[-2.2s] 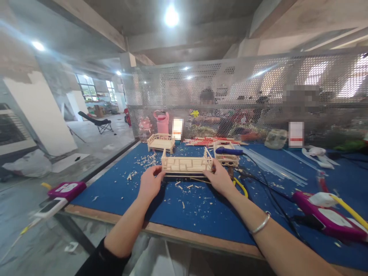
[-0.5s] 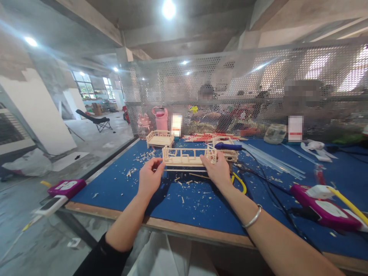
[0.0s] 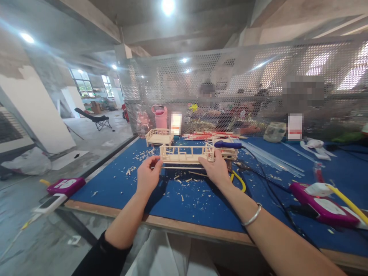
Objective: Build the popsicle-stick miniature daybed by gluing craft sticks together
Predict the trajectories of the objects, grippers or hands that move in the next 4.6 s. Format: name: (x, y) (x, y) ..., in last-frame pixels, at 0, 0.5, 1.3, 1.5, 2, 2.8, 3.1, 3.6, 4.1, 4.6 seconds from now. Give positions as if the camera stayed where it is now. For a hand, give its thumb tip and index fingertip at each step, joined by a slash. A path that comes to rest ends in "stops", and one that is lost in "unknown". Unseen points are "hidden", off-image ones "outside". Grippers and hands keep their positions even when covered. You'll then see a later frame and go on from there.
thin wooden craft stick: (198, 173) (198, 173) (198, 173) (198, 173) (198, 173) (198, 173) (198, 173) (197, 180) (192, 188) (194, 187)
left hand: (162, 161)/(160, 159) (163, 161)/(162, 159) (163, 161)/(162, 159) (163, 161)/(162, 159) (161, 161)/(161, 158) (162, 164)/(163, 162) (162, 164)/(162, 164) (155, 163)/(155, 158) (167, 130)/(169, 128) (177, 144)/(180, 138)
right hand: (200, 157)/(206, 153) (200, 154)/(207, 155) (201, 154)/(207, 155) (201, 154)/(207, 155) (203, 160)/(205, 153) (210, 173)/(199, 156) (218, 164)/(214, 156) (209, 180)/(209, 183) (189, 185)/(189, 188) (193, 174)/(188, 172)

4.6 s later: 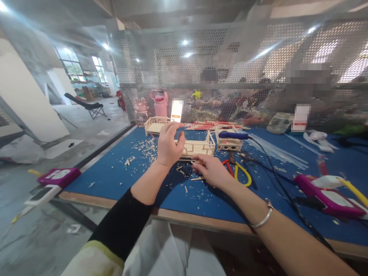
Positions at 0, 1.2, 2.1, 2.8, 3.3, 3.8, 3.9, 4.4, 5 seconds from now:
long craft-stick daybed with lattice back: (193, 147) (193, 147) (191, 149) (196, 127) (202, 139) stops
thin wooden craft stick: (197, 179) (198, 180) (204, 167) (206, 150) (207, 136) (206, 139) stops
left hand: (181, 133)/(184, 126) (181, 138)/(185, 130) (195, 142)/(199, 143) (189, 120)/(189, 117) (195, 136)/(192, 133) (197, 139)/(196, 136) (196, 138)/(197, 137) (195, 139)/(197, 141) (196, 140)/(198, 143)
right hand: (196, 165)/(191, 163) (205, 181)/(206, 182) (198, 157)/(200, 158) unknown

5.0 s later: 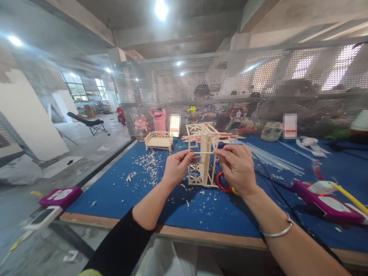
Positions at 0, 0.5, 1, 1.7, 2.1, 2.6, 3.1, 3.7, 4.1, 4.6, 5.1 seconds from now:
long craft-stick daybed with lattice back: (202, 154) (202, 154) (203, 154) (186, 148) (141, 124) (133, 123) (191, 143) (202, 152) stops
thin wooden craft stick: (204, 153) (204, 154) (204, 153) (251, 132) (181, 155) (157, 161) (176, 158) (207, 154) (205, 155) (208, 174) (189, 198)
left hand: (194, 153)/(197, 156) (194, 153)/(197, 158) (195, 153)/(197, 153) (183, 151)/(182, 150) (141, 131)/(140, 131) (133, 131)/(132, 131) (188, 147)/(188, 146) (190, 153)/(192, 150) (193, 155)/(193, 151) (230, 193)/(218, 166) (210, 190)/(209, 186)
right hand: (218, 155)/(212, 153) (215, 155)/(211, 154) (215, 155)/(211, 153) (247, 142)/(242, 148) (186, 160)/(184, 166) (162, 171)/(159, 176) unknown

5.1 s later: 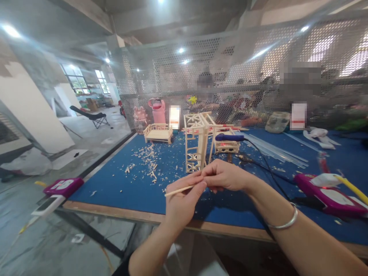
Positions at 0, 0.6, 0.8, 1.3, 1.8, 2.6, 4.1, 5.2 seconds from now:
thin wooden craft stick: (183, 189) (200, 159) (197, 158) (203, 158) (207, 141) (203, 146) (207, 144) (208, 144)
left hand: (204, 181)/(204, 178) (148, 160)/(133, 143) (198, 173)/(186, 145) (152, 148)/(160, 154) (155, 128)/(152, 124) (190, 145)/(191, 142) (191, 145)/(191, 147) (191, 145)/(192, 148)
right hand: (198, 184)/(207, 189) (215, 165)/(216, 173) (209, 165)/(212, 169) (217, 162)/(221, 163) (223, 146)/(220, 149) (220, 147)/(215, 149) (220, 147)/(219, 138) (247, 134)/(239, 132)

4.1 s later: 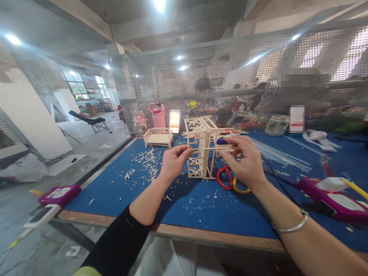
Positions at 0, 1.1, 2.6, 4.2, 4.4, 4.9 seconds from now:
long craft-stick daybed with lattice back: (201, 147) (200, 148) (202, 148) (193, 148) (192, 157) (191, 157)
thin wooden craft stick: (210, 149) (210, 148) (206, 150) (226, 139) (230, 141) (226, 141)
left hand: (194, 149)/(193, 151) (193, 149)/(194, 152) (195, 150)/(196, 154) (186, 149)/(190, 146) (185, 158)/(190, 156) (149, 129)/(156, 133)
right hand: (223, 152)/(222, 143) (251, 138)/(242, 136) (212, 152)/(208, 151) (234, 145)/(231, 144) (235, 144)/(232, 145) (229, 148)/(227, 152)

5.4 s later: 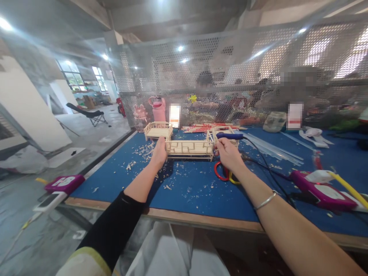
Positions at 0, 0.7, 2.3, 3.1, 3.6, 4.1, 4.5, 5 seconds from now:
thin wooden craft stick: (215, 139) hidden hidden (228, 137) (220, 139) (221, 139) (220, 143) (221, 142)
right hand: (219, 141)/(217, 145) (207, 153)/(204, 162) (220, 145)/(219, 147) (221, 138)/(223, 143) (215, 141)/(215, 146) stops

